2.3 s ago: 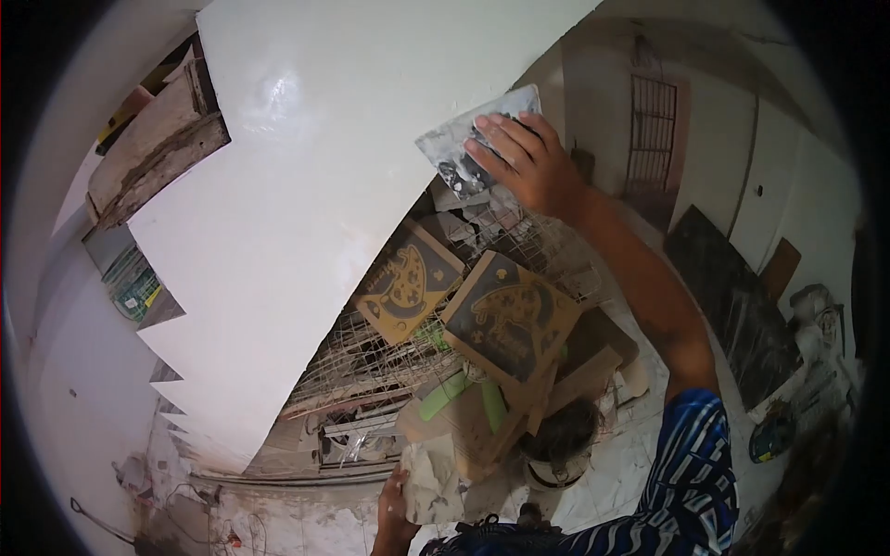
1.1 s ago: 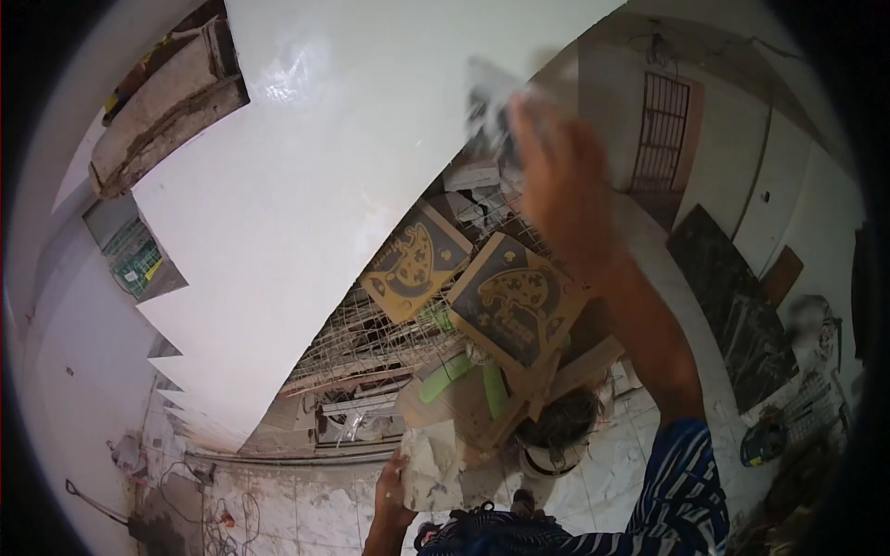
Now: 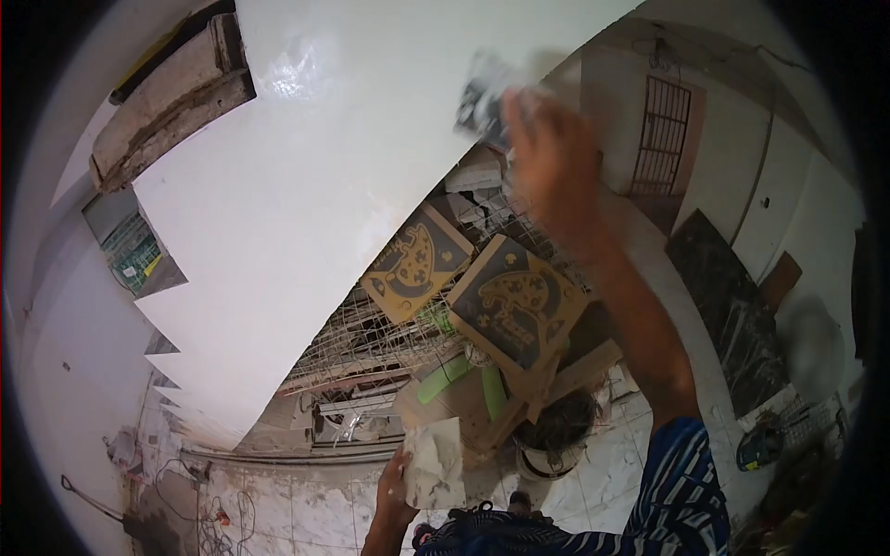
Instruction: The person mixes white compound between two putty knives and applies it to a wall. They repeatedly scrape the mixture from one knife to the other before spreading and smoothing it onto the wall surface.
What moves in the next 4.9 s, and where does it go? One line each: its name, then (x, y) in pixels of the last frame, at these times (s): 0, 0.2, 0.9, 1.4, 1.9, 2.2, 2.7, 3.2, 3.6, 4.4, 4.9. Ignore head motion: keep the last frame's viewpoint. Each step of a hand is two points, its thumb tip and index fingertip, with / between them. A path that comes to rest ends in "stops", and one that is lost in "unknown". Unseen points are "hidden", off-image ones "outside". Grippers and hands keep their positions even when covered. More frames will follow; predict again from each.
metal putty knife with dark smudges: (501, 106) (454, 222) (434, 224) (508, 48) (372, 183) (401, 73) (402, 282) (525, 48) (469, 182) (411, 313) (480, 389)
metal putty knife with a lump of white compound: (434, 463) (435, 464) (429, 466) (424, 469) (420, 467) (418, 468) (410, 466) (416, 465) (418, 466) (411, 466) (412, 450)
left hand: (408, 454)/(420, 436) (406, 454)/(420, 435) (402, 460)/(416, 439) (395, 462)/(409, 442) (391, 461)/(405, 442) (389, 461)/(403, 440) (381, 458)/(394, 439) (387, 457)/(402, 439) (389, 457)/(402, 438) (382, 459)/(396, 439) (380, 446)/(396, 432)
right hand: (517, 140)/(510, 96) (466, 244)/(447, 207) (445, 249)/(425, 212) (513, 92)/(516, 46) (402, 212)/(373, 168) (428, 106)/(408, 66) (421, 302)/(395, 272) (542, 94)/(544, 47) (486, 211)/(466, 167) (433, 330)/(411, 304) (483, 429)/(486, 398)

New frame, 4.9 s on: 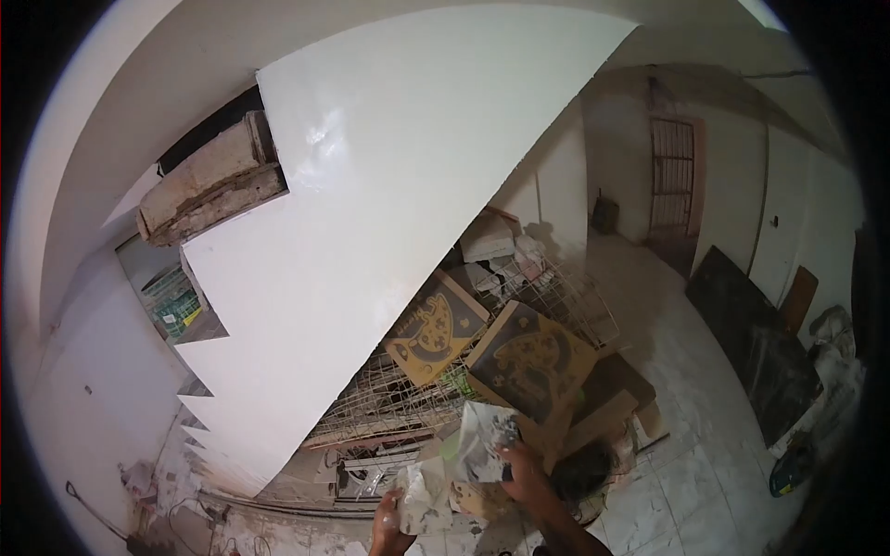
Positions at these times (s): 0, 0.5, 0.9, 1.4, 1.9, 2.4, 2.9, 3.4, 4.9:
metal putty knife with dark smudges: (487, 441) (524, 457) (525, 464) (521, 467) (493, 403) (414, 465) (457, 435) (427, 464) (407, 291)
metal putty knife with a lump of white compound: (424, 496) (427, 483) (429, 488) (429, 485) (421, 459) (395, 458) (393, 461) (396, 469) (379, 498)
left hand: (395, 490)/(411, 480) (401, 476)/(418, 469) (403, 478)/(419, 469) (398, 479)/(415, 470) (391, 456)/(408, 447) (375, 451)/(393, 445) (362, 451)/(379, 440) (373, 452)/(386, 436) (353, 488)/(366, 474)
right hand: (490, 477)/(492, 449) (522, 481)/(528, 457) (532, 494)/(535, 470) (521, 497)/(531, 472) (507, 423)/(502, 417) (443, 464)/(411, 460) (481, 435)/(449, 434) (455, 460)/(425, 471) (416, 307)/(398, 282)

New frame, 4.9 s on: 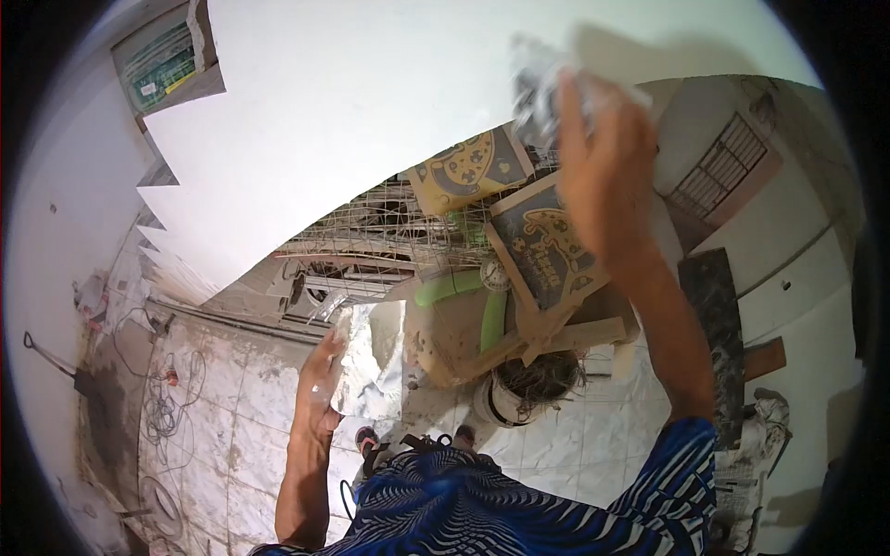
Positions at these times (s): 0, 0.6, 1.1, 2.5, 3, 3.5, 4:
metal putty knife with dark smudges: (567, 100) (507, 164) (498, 134) (508, 131) (549, 67) (476, 195) (583, 78)
right hand: (564, 126)/(565, 82) (496, 188)/(491, 148) (502, 156)/(470, 130) (508, 157)/(486, 121) (562, 99)/(563, 56) (484, 221)/(464, 187) (580, 98)/(574, 55)

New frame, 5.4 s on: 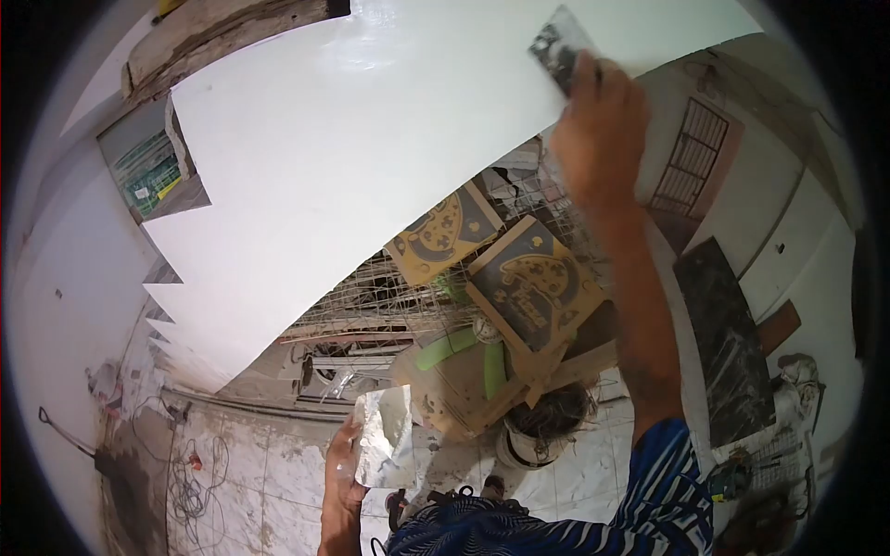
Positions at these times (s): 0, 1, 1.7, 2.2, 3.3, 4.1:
metal putty knife with dark smudges: (570, 58) (648, 32) (542, 131) (550, 168) (590, 126) (564, 56)
metal putty knife with a lump of white compound: (384, 436) (387, 435) (383, 437) (396, 434) stops
left hand: (358, 423)/(370, 404) (359, 423)/(374, 405) (357, 429)/(370, 408) (364, 424)/(377, 407) (378, 416)/(393, 400) (373, 416)/(384, 396)
right hand: (575, 98)/(588, 57) (643, 64)/(661, 31) (534, 170)/(544, 117) (557, 185)/(551, 144) (581, 148)/(587, 108) (574, 89)/(581, 50)

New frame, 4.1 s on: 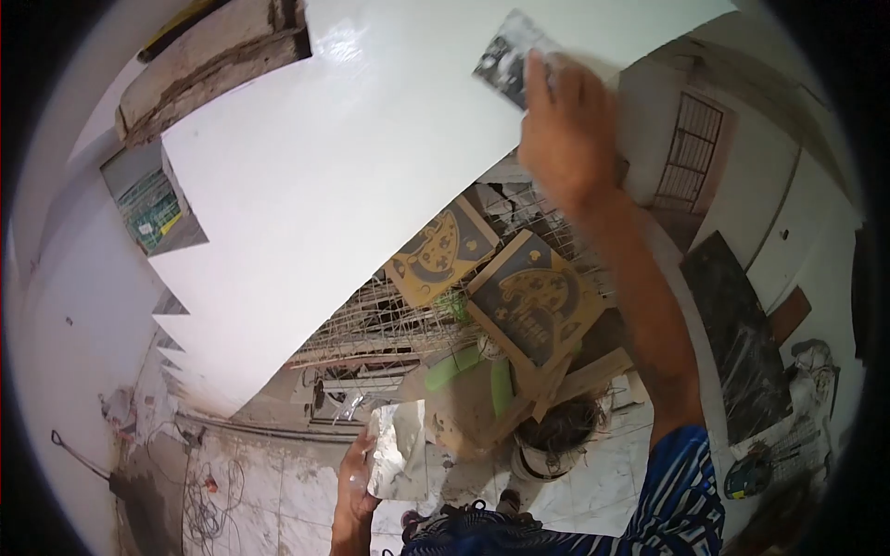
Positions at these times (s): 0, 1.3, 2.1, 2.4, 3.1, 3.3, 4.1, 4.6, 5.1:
metal putty knife with dark smudges: (521, 65) (379, 217) (394, 280) (391, 255) (388, 321) (437, 147) (387, 317) (462, 133) (403, 313)
metal putty knife with a lump of white compound: (398, 450) (379, 463) (374, 468) (368, 471) stops
left hand: (370, 439)/(381, 419) (350, 453)/(361, 431) (342, 459)/(355, 437) (339, 462)/(351, 440) stops
right hand: (537, 99)/(537, 57) (386, 244)/(375, 207) (405, 295)/(379, 277) (400, 278)/(379, 242) (396, 335)/(375, 306) (452, 188)/(443, 144) (394, 333)/(373, 305) (481, 165)/(474, 123) (409, 330)/(390, 304)

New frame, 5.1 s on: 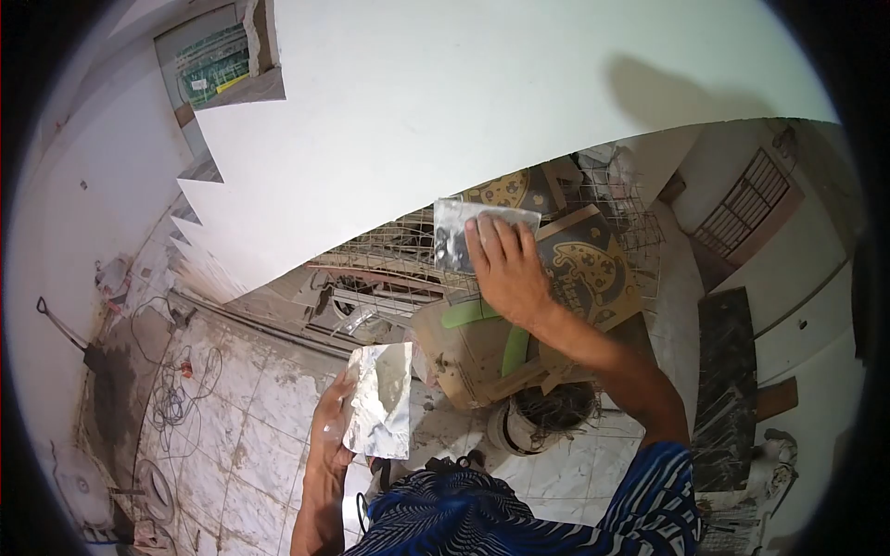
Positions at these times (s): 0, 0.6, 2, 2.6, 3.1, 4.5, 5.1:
metal putty knife with dark smudges: (484, 238) (523, 348) (531, 375) hidden hidden hidden outside
metal putty knife with a lump of white compound: (378, 400) (389, 396) (358, 409) (274, 456) (284, 456) (294, 464) (298, 465)
left hand: (350, 383)/(367, 359) (358, 381)/(380, 371) (293, 388)/(333, 363) (240, 465)/(246, 437) (234, 456)/(256, 436) (249, 467)/(264, 449) (246, 464)/(263, 447)
right hand: (482, 258)/(475, 223) (517, 383)/(524, 358) (545, 415)/(545, 378) unknown

